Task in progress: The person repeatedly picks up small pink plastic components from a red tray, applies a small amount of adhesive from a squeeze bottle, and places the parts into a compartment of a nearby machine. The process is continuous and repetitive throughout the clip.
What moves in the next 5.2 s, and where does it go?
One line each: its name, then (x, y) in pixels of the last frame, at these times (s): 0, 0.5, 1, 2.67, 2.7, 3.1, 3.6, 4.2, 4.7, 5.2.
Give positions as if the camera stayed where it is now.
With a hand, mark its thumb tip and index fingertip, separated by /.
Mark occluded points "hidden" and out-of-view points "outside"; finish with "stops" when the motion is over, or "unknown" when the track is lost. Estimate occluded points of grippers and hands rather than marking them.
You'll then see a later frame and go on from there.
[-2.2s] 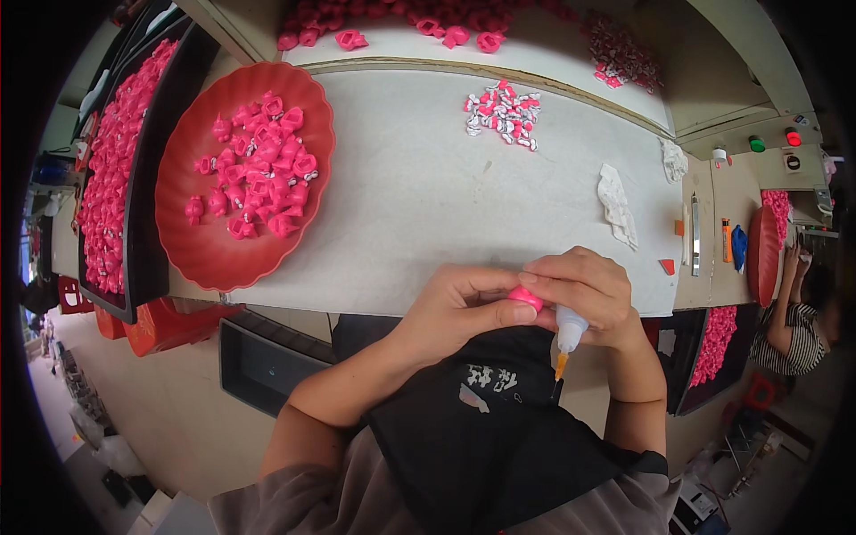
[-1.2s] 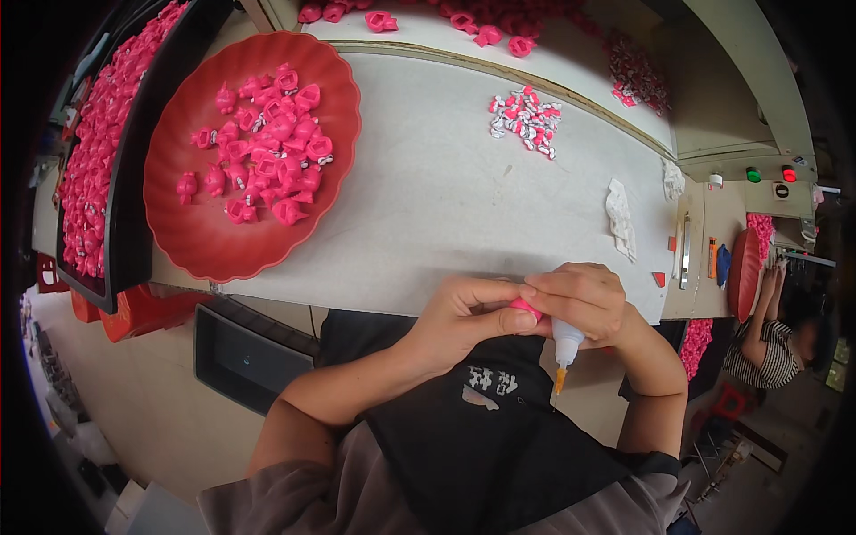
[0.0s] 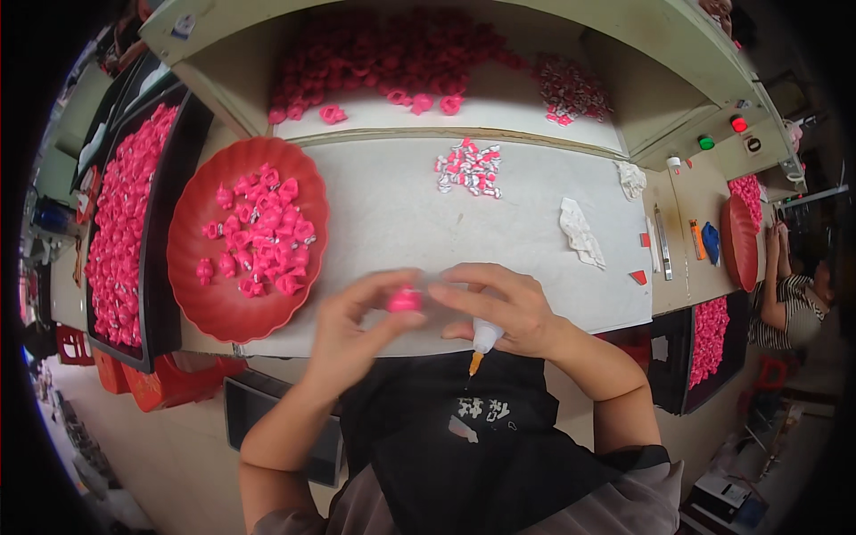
glue squeeze bottle with orange nozzle: (486, 334) (567, 288) (555, 295) (643, 385) (644, 389) (623, 349) (593, 273) (585, 318) (558, 343) (562, 347)
pink plastic toy body: hidden hidden hidden hidden hidden (563, 365) (469, 291) (472, 294) (476, 301) (478, 301)
left hand: (413, 317)/(411, 274) (515, 72)/(527, 54) (484, 95)/(490, 85) (546, 358)/(533, 347) (546, 359)/(531, 349) (564, 382)/(576, 362) (470, 300)/(469, 267) (488, 309)/(482, 276) (493, 315)/(486, 286) (491, 315)/(488, 286)
right hand: (450, 331)/(438, 291) (531, 288)/(543, 255) (522, 292)/(531, 265) (636, 369)/(650, 368) (637, 376)/(651, 375) (611, 351)/(633, 336) (582, 286)/(600, 255) (558, 349)/(601, 305) (519, 371)/(569, 332) (524, 378)/(575, 338)

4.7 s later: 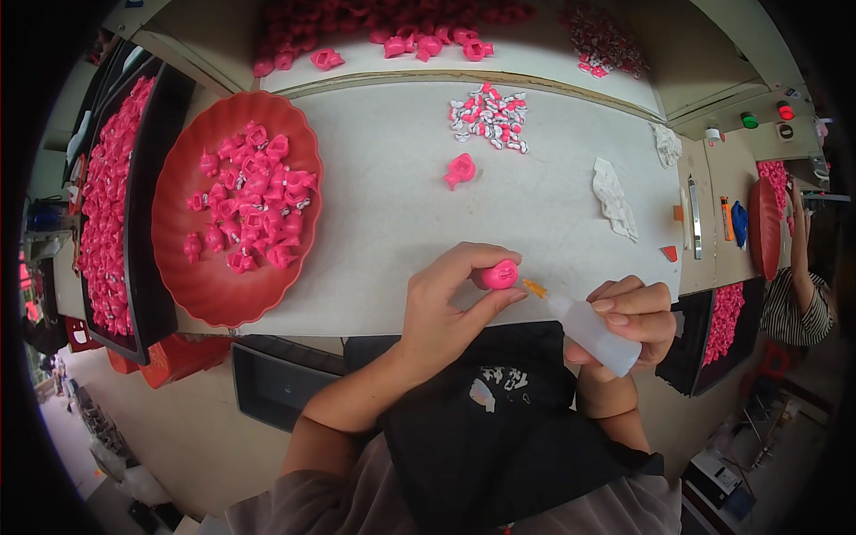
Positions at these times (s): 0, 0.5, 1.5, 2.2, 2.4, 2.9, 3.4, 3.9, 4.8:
glue squeeze bottle with orange nozzle: (595, 334) (600, 341) (549, 147) (567, 290) (566, 296) (568, 314) (567, 323) (553, 322) (540, 300)
pink plastic toy body: (499, 274) (501, 274) (455, 247) (496, 273) (499, 273) (519, 292) (519, 304) (509, 303) (494, 273)
left hand: (518, 291)/(511, 257) (516, 291)/(514, 257) (468, 267)/(462, 239) (507, 290)/(503, 257) (509, 290)/(507, 258) (519, 310)/(532, 283) (520, 312)/(535, 296) (508, 308)/(525, 294) (502, 292)/(494, 263)
right hand: (548, 364)/(609, 323) (554, 373)/(615, 331) (531, 153)/(541, 138) (510, 279)/(512, 260) (512, 282)/(515, 264) (517, 312)/(512, 273) (517, 331)/(511, 291) (504, 327)/(500, 287) (491, 288)/(495, 250)

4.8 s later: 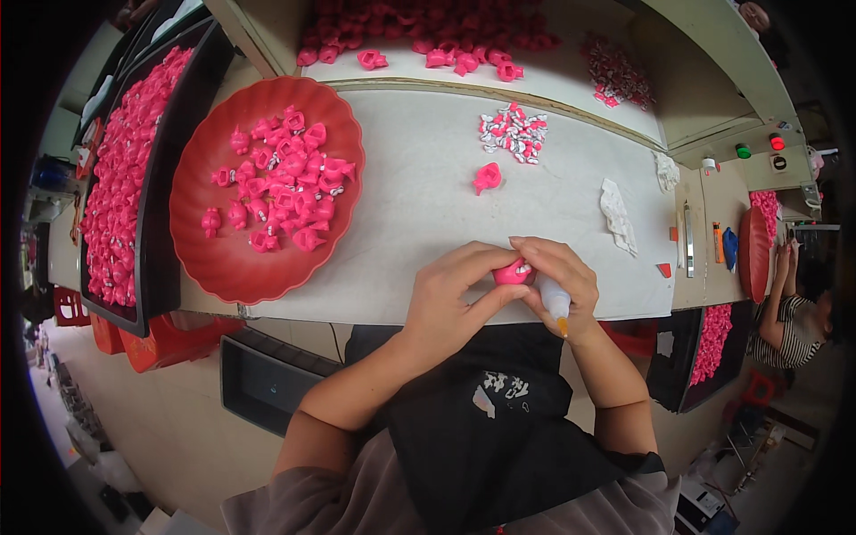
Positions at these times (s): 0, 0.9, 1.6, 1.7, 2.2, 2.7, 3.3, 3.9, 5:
glue squeeze bottle with orange nozzle: (554, 297) (575, 281) (547, 296) (547, 297) (605, 268) (645, 297) (598, 332) (598, 335) (552, 120)
pink plastic toy body: (512, 272) (496, 257) (497, 277) (478, 265) (339, 150) stops
pink plastic toy body: (487, 177) (487, 177) (487, 177) (487, 177) (491, 181) (519, 263) (515, 271) (520, 276) (482, 247)
left hand: (520, 288)/(515, 261) (497, 272)/(515, 246) (499, 288)/(505, 266) (485, 282)/(487, 252) (495, 202)/(497, 167) (525, 284)/(534, 242) (516, 291)/(528, 256) (518, 293)/(535, 263) (484, 267)/(493, 235)
right hand: (508, 286)/(519, 248) (523, 290)/(537, 252) (496, 301)/(508, 254) (496, 299)/(515, 244) (587, 276)/(601, 243) (620, 319)/(655, 287) (556, 343)/(606, 320) (555, 349)/(609, 320) (540, 127)/(543, 114)

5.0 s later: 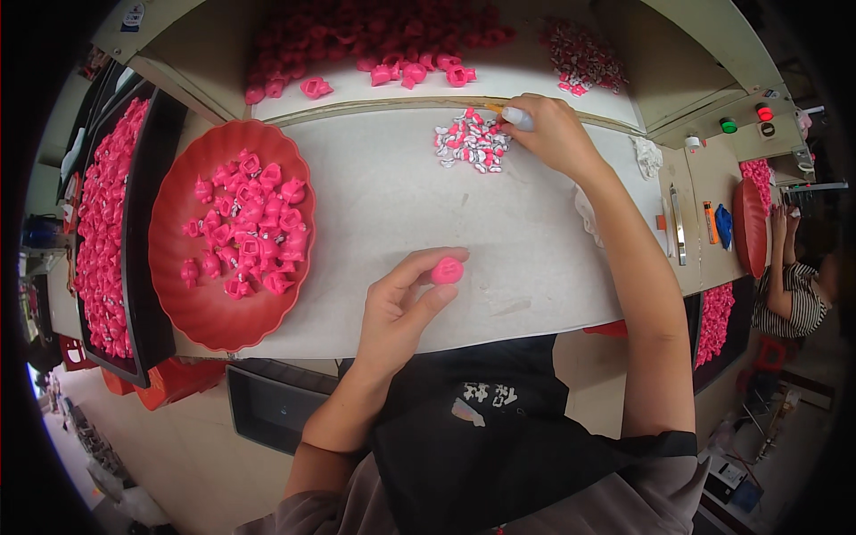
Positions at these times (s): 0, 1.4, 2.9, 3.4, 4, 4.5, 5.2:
glue squeeze bottle with orange nozzle: (516, 118) (572, 295) (552, 325) (544, 318) (533, 321) (623, 257) (605, 271)
pink plastic toy body: (447, 270) (503, 293) (508, 313) (502, 307) (489, 310) hidden hidden
pink plastic toy body: (460, 75) (460, 75) (460, 75) (460, 75) (460, 75) (460, 75) (459, 219)
left hand: (451, 290)/(457, 256) (509, 312)/(512, 278) (506, 318)/(523, 305) (496, 308)/(521, 298) (482, 314)/(503, 299) (327, 184)/(311, 147) (477, 216)/(484, 207)
right hand: (503, 127)/(506, 112) (517, 300)/(519, 283) (505, 335)/(502, 294) (502, 328)/(498, 290) (490, 325)/(480, 289) (579, 254)/(600, 206) (593, 285)/(600, 244)

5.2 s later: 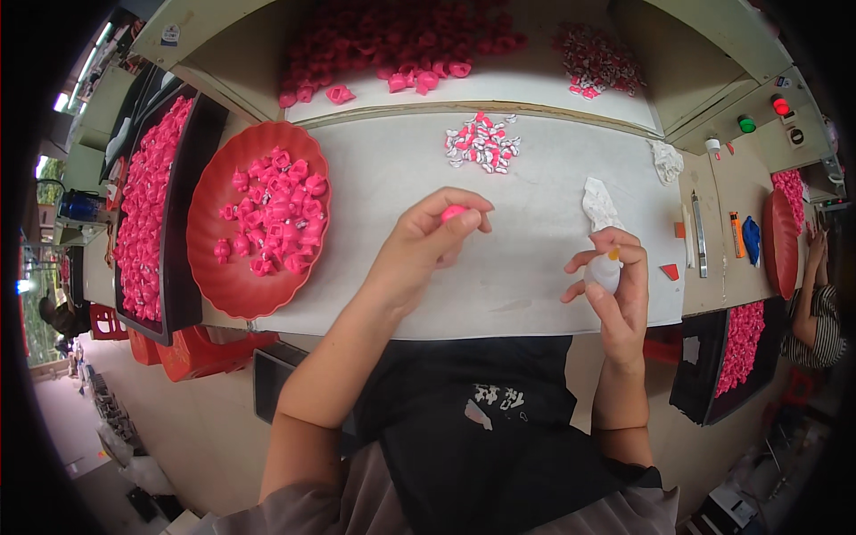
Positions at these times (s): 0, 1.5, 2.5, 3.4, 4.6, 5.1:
glue squeeze bottle with orange nozzle: (603, 273) (575, 349) (615, 277) (542, 276) (535, 341) (517, 316)
pink plastic toy body: (455, 214) (499, 284) (482, 268) (471, 268) (491, 315) (482, 302)
left hand: (472, 212)/(481, 205) (492, 298)/(512, 269) (474, 281)/(496, 252) (474, 286)/(477, 253) (491, 321)/(511, 305) (472, 301)/(495, 291)
right hand: (590, 287)/(599, 244) (530, 366)/(582, 334) (581, 286)/(616, 252) (499, 263)/(494, 247) (503, 328)/(484, 298) (502, 314)/(475, 288)

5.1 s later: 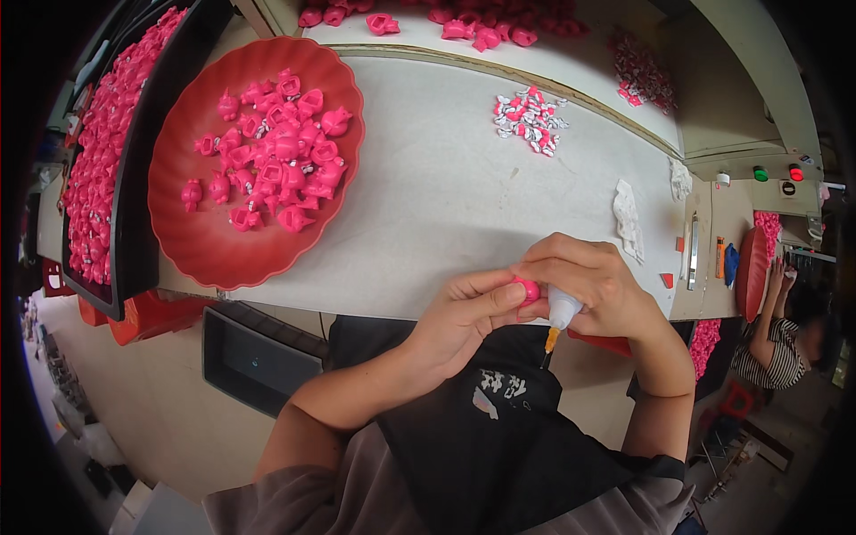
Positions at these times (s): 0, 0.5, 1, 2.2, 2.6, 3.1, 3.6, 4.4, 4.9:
glue squeeze bottle with orange nozzle: (562, 308) (538, 314) (517, 324) (650, 291) (631, 353) (611, 356) (614, 356) stops
pink plastic toy body: (526, 289) (508, 290) (473, 289) hidden hidden hidden hidden hidden hidden
pink plastic toy body: hidden hidden hidden (527, 209) (526, 271) stops
left hand: (515, 287)/(538, 278) (501, 286)/(522, 277) (464, 295)/(475, 265) (531, 223)/(539, 187) (526, 292)/(540, 256) (525, 296)/(543, 258) (529, 298)/(549, 264) stops
right hand: (540, 302)/(525, 274) (540, 304)/(517, 281) (500, 300)/(485, 269) (630, 304)/(655, 281) (581, 372)/(646, 344) (565, 371)/(623, 348) (567, 375)/(625, 346) (569, 370)/(623, 340) (569, 366)/(627, 338)

